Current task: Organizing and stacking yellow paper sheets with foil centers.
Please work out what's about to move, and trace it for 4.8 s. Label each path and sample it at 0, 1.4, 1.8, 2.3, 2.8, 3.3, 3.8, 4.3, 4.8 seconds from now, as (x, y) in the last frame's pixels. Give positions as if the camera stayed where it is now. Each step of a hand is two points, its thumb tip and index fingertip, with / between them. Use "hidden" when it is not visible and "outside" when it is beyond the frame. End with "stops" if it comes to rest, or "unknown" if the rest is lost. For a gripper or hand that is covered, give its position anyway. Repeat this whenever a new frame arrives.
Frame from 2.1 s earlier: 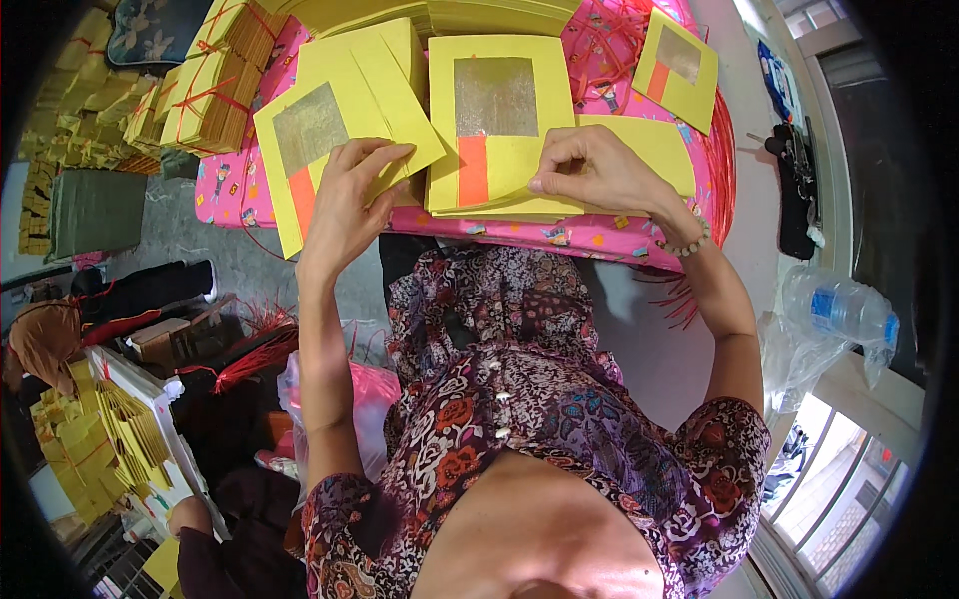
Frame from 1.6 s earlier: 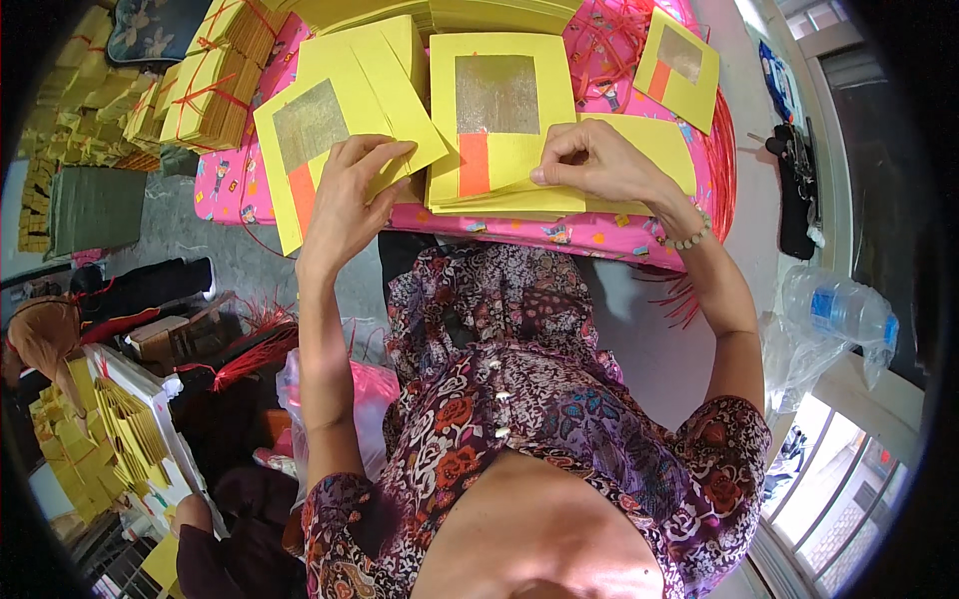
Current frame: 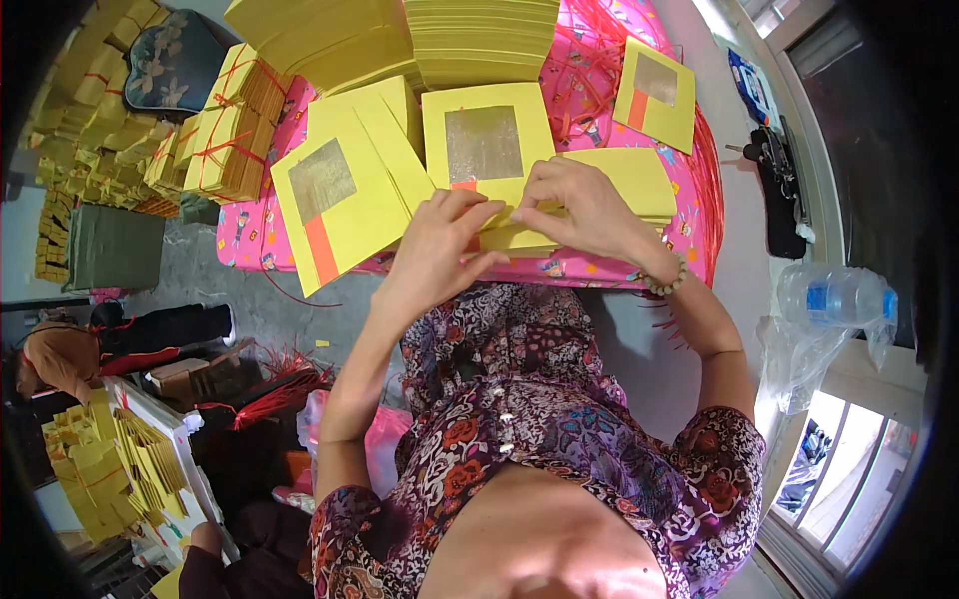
yellow foil-centered paper sheets with orange stripe: (489, 157) (502, 171) (501, 170) (512, 178) (515, 184) (505, 186) stops
left hand: (496, 257)/(500, 212) (507, 241)/(510, 221) (509, 241)/(513, 221) (522, 255)/(537, 228) (511, 263)/(533, 236) (517, 271)/(533, 243) (375, 278)/(352, 243) (361, 278)/(343, 248) (366, 274)/(350, 247)
right hand: (523, 216)/(537, 209) (572, 139)/(540, 141) (571, 139)/(540, 141) (578, 144)/(548, 143) (562, 166)/(540, 149) (563, 173)/(545, 137) (561, 155)/(567, 108) (430, 199)/(433, 192) (401, 194)/(422, 189)

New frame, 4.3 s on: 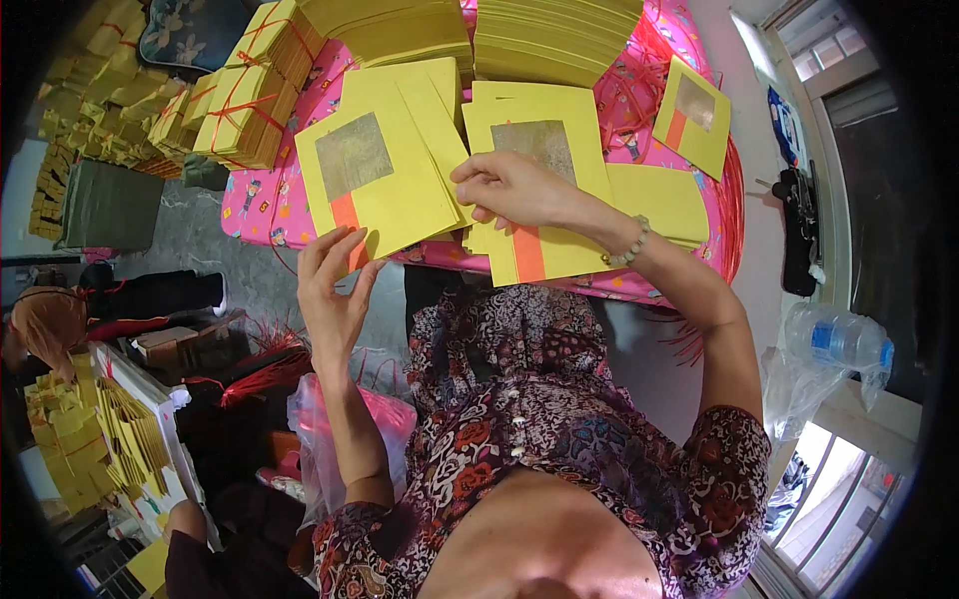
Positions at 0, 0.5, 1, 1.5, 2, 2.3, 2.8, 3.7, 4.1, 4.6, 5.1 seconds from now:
yellow foil-centered paper sheets with orange stripe: (372, 175) (375, 171) (528, 72) (692, 95) (682, 109) (683, 111) (696, 89) (541, 109) (549, 128) (552, 110) (558, 92)
thin stack of yellow foil-centered sheets: (692, 118) (692, 118) (692, 118) (692, 118) (692, 118) (708, 116) (744, 97) hidden hidden hidden hidden
left hand: (377, 265)/(361, 232) (383, 261)/(369, 231) (351, 250)/(332, 221) (423, 240)/(426, 215) unknown
right hand: (460, 190)/(460, 182) (428, 181)/(449, 178) (633, 132)/(633, 130) (715, 140)/(711, 144) (704, 138)/(719, 149) (709, 133)/(712, 148) (734, 117)/(741, 117) (614, 133)/(617, 121) (606, 139)/(606, 117) (612, 133)/(608, 105) (630, 100)/(616, 85)

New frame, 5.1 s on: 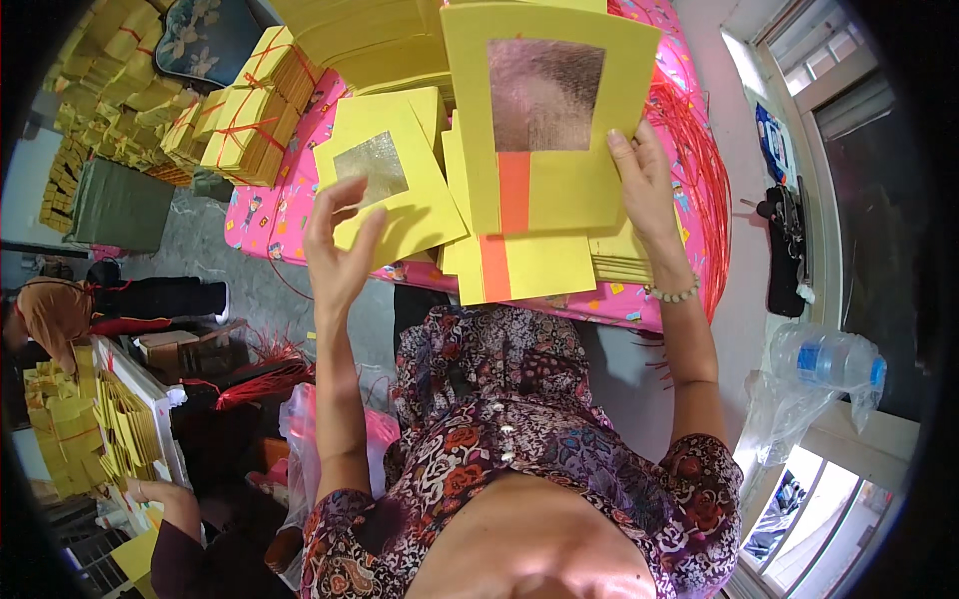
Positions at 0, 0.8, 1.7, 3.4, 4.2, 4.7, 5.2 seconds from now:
yellow foil-centered paper sheets with orange stripe: (548, 123) (552, 161) (506, 208) (548, 203) (548, 187) (554, 189) (557, 177)
left hand: (379, 209)/(361, 180) (383, 266)/(381, 230) (469, 199)/(465, 178) (528, 205)/(529, 164) (524, 204)/(511, 156) (523, 209)/(514, 165) (531, 188)/(518, 141)
right hand: (614, 131)/(602, 116) (615, 156)/(601, 137) (599, 202)/(591, 168) (587, 214)/(608, 147) (557, 203)/(563, 166) (559, 211)/(558, 181) (564, 186)/(565, 162)

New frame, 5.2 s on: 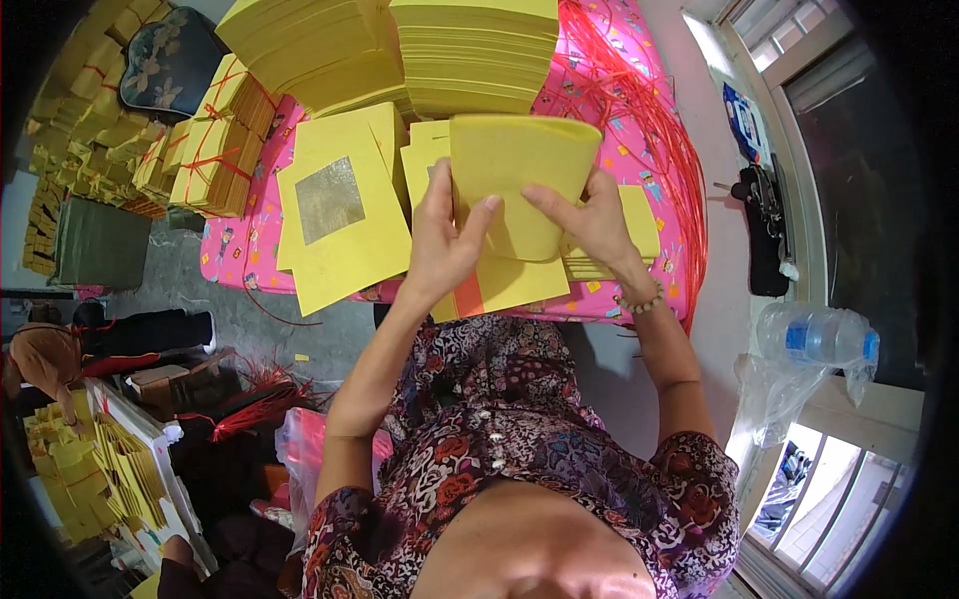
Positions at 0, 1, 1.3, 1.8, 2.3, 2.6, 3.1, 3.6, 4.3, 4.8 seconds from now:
yellow foil-centered paper sheets with orange stripe: (520, 183) (511, 179) (514, 195) (512, 216) (505, 214) (505, 207) (498, 196) (487, 178) (524, 225) (575, 220)
left hand: (494, 197)/(478, 150) (498, 161)/(492, 140) (499, 187)/(489, 146) (500, 202)/(488, 159) (486, 197)/(473, 157) (487, 191)/(475, 153) (481, 185)/(467, 147) (471, 168)/(461, 143) (510, 213)/(506, 165) (557, 201)/(549, 164)
right hand: (528, 192)/(528, 166) (524, 149)/(514, 140) (543, 161)/(528, 150) (566, 145)/(538, 148) (536, 192)/(537, 217) (532, 204)/(533, 224) (530, 230)/(526, 241) (533, 242)/(528, 253) (578, 205)/(563, 212) (624, 207)/(613, 192)

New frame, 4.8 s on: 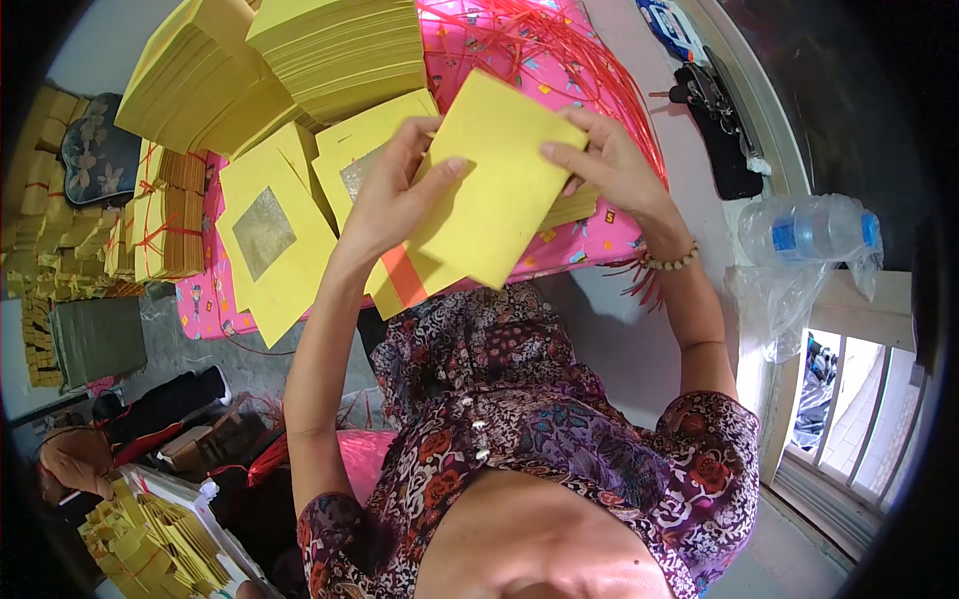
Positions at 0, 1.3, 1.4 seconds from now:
yellow foil-centered paper sheets with orange stripe: (494, 177) (530, 173) (529, 179)
yellow foil-centered paper sheets with orange stripe: (382, 225) (400, 193) (400, 194)
left hand: (465, 165)/(452, 129) (419, 238)/(414, 213) (419, 238)/(415, 214)
right hand: (543, 147)/(532, 135) (579, 179)/(597, 151) (579, 180)/(598, 150)

